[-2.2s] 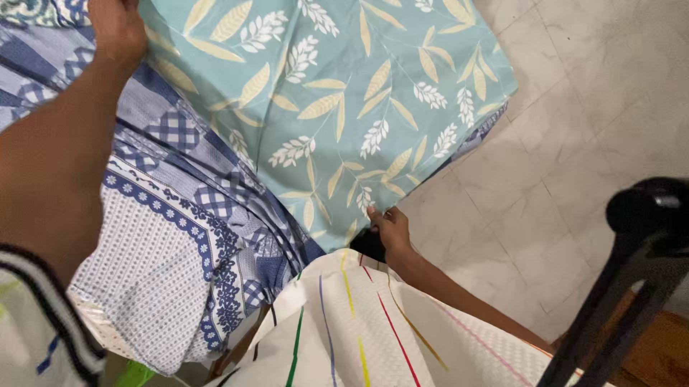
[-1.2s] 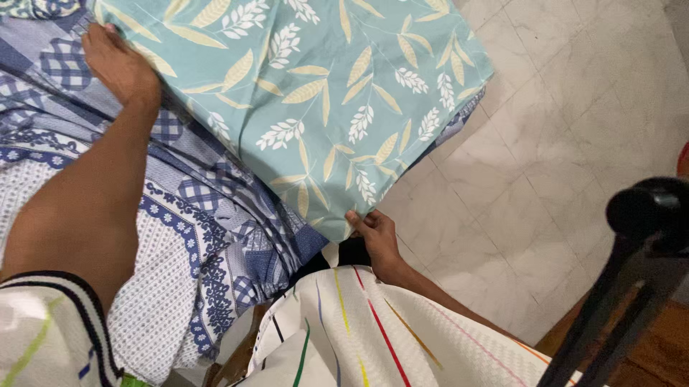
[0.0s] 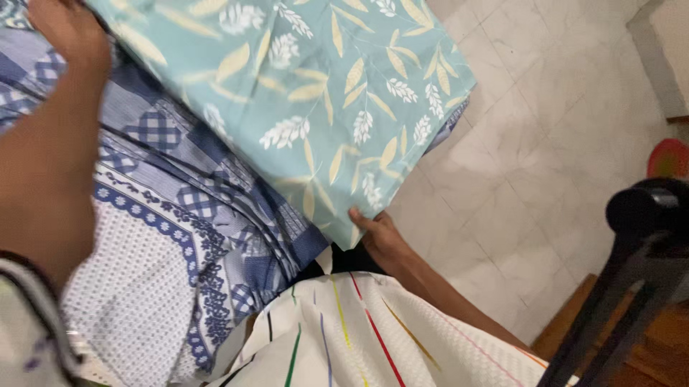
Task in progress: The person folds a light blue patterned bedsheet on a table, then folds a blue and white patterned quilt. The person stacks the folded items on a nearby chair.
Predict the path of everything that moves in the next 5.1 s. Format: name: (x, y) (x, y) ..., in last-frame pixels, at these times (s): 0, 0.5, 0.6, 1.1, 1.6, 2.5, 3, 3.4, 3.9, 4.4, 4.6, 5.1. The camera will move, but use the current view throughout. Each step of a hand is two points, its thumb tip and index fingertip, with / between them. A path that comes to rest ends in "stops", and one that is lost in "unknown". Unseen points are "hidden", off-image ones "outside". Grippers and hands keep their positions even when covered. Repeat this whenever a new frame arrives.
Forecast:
light blue leaf-patterned bedsheet: (301, 86) (329, 74) (338, 59) (464, 118) (468, 176) (389, 309) (237, 57) (224, 53) (219, 52) (211, 47) (211, 49) (207, 64)
right hand: (355, 210)/(348, 202) (373, 203)/(365, 193) (418, 198)/(416, 185) outside unknown

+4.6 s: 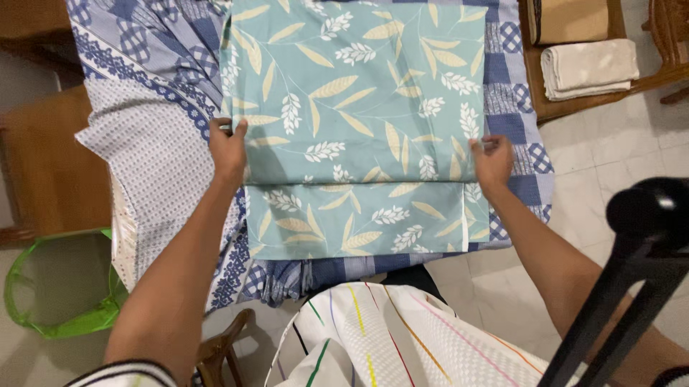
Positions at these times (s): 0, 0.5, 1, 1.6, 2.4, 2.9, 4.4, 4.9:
light blue leaf-patterned bedsheet: (357, 127) (357, 137) (360, 137) (365, 156) (363, 134) (361, 134) (356, 130) (355, 145)
left hand: (247, 128)/(236, 125) (227, 110)/(228, 121) (231, 117)/(230, 126) (252, 37)/(240, 39) (344, 66)/(335, 33) (302, 42)/(282, 11) (278, 139)/(259, 112) (272, 227)/(239, 215)
right hand: (473, 146)/(488, 145) (479, 146)/(485, 152) (482, 151)/(488, 156) (477, 70)/(489, 75) (370, 81)/(378, 51) (439, 44)/(458, 22) (423, 130)/(440, 105) (454, 201)/(483, 189)

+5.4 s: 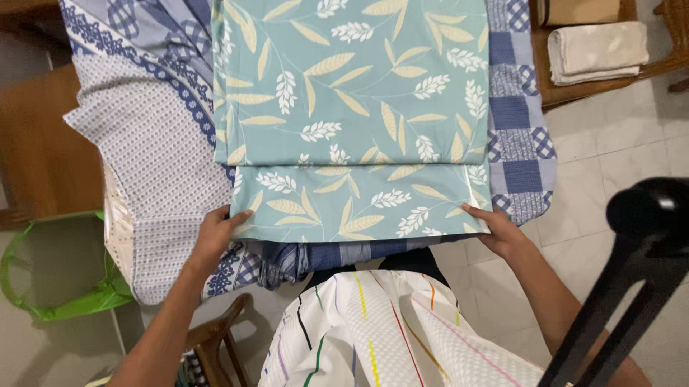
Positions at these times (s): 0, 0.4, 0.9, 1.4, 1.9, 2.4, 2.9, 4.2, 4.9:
light blue leaf-patterned bedsheet: (353, 113) (358, 72) (360, 62) (360, 62) (368, 67) (368, 72) (370, 69) (277, 58) (291, 72)
left hand: (248, 213)/(248, 213) (228, 124)/(237, 123) (317, 131)/(304, 106) (282, 124)/(270, 89) (266, 130)/(223, 121) (327, 134)/(309, 96) (396, 158)/(389, 127) (197, 112)/(224, 114) (250, 156)/(223, 161)
right hand: (467, 207)/(470, 204) (498, 138)/(491, 133) (410, 138)/(429, 111) (431, 137)/(451, 106) (472, 134)/(508, 139) (471, 147)/(479, 149) (478, 145)/(480, 135) (341, 96)/(343, 88) (343, 89)/(358, 90)

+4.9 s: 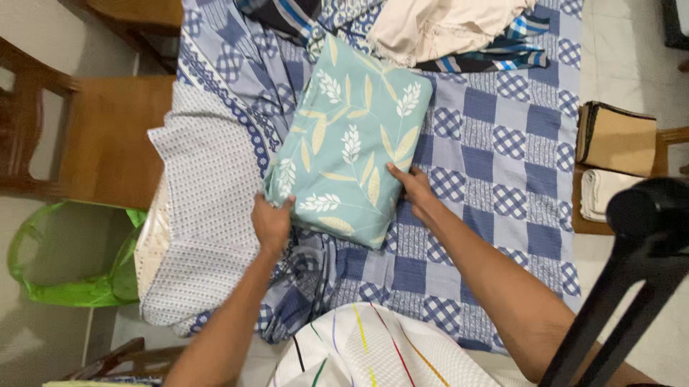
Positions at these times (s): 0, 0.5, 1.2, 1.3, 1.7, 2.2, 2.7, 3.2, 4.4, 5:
light blue leaf-patterned bedsheet: (350, 142) (348, 155) (430, 177) (446, 194) (436, 220) (434, 208) (428, 199) (422, 204) (423, 197) (426, 200)
left hand: (294, 202)/(268, 199) (306, 208)/(307, 209) (356, 203)/(334, 178) (372, 203)/(353, 179) (367, 212)/(347, 196) (438, 262)/(425, 221) (427, 242)/(410, 204) (396, 178)/(366, 152) (403, 239)/(393, 206) (404, 193)/(384, 162)
right hand: (390, 167)/(400, 169) (382, 172)/(381, 169) (455, 216)/(465, 197) (465, 239)/(473, 223) (438, 274)/(437, 289) (446, 248)/(463, 215) (440, 233)/(453, 199) (432, 185)/(446, 156) (465, 222)/(481, 191) (451, 182)/(458, 154)

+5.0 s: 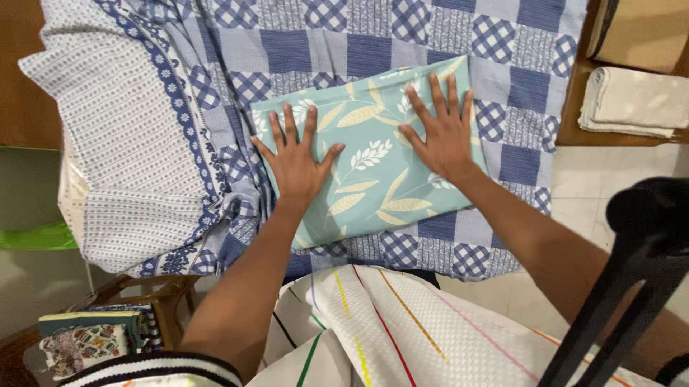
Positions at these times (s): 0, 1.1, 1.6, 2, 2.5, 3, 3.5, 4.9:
light blue leaf-patterned bedsheet: (371, 154) (370, 150) (387, 160) (412, 149) (549, 119) outside (408, 135) (405, 92)
left hand: (343, 148)/(314, 109) (321, 175)/(301, 138) (341, 188)/(322, 172) (384, 100)/(382, 13) outside (449, 14)/outside (352, 234)/(364, 216) (389, 132)/(388, 98)
right hand: (401, 127)/(409, 88) (459, 168)/(485, 159) (485, 169)/(486, 163) (520, 161)/(526, 116) outside (679, 89)/outside (427, 251)/(425, 235) (401, 131)/(419, 100)

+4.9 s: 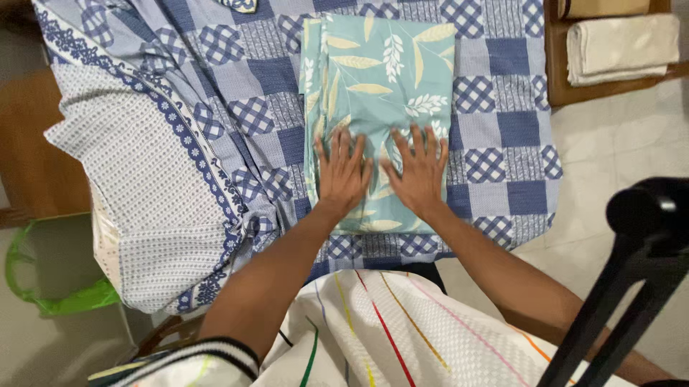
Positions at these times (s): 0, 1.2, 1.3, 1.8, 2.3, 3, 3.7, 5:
light blue leaf-patterned bedsheet: (379, 120) (380, 133) (380, 132) (391, 136) (405, 192) (405, 192) (405, 192) (428, 179)
blue and white checkered cloth: (280, 124) (280, 124) (280, 124) (280, 124) (284, 178) (298, 231) (243, 244) (294, 187)
left hand: (371, 161)/(363, 130) (368, 79)/(367, 44) (367, 78)/(367, 44) (336, 186)/(325, 155) (244, 297)/(221, 274) (227, 320)/(215, 307) (161, 333)/(146, 324) (237, 281)/(228, 272)
right hand: (381, 159)/(392, 127) (374, 84)/(380, 48) (374, 84)/(380, 49) (374, 162)/(384, 128) (383, 266)/(391, 234) (361, 336)/(362, 312) (242, 367)/(265, 343) (464, 237)/(483, 255)

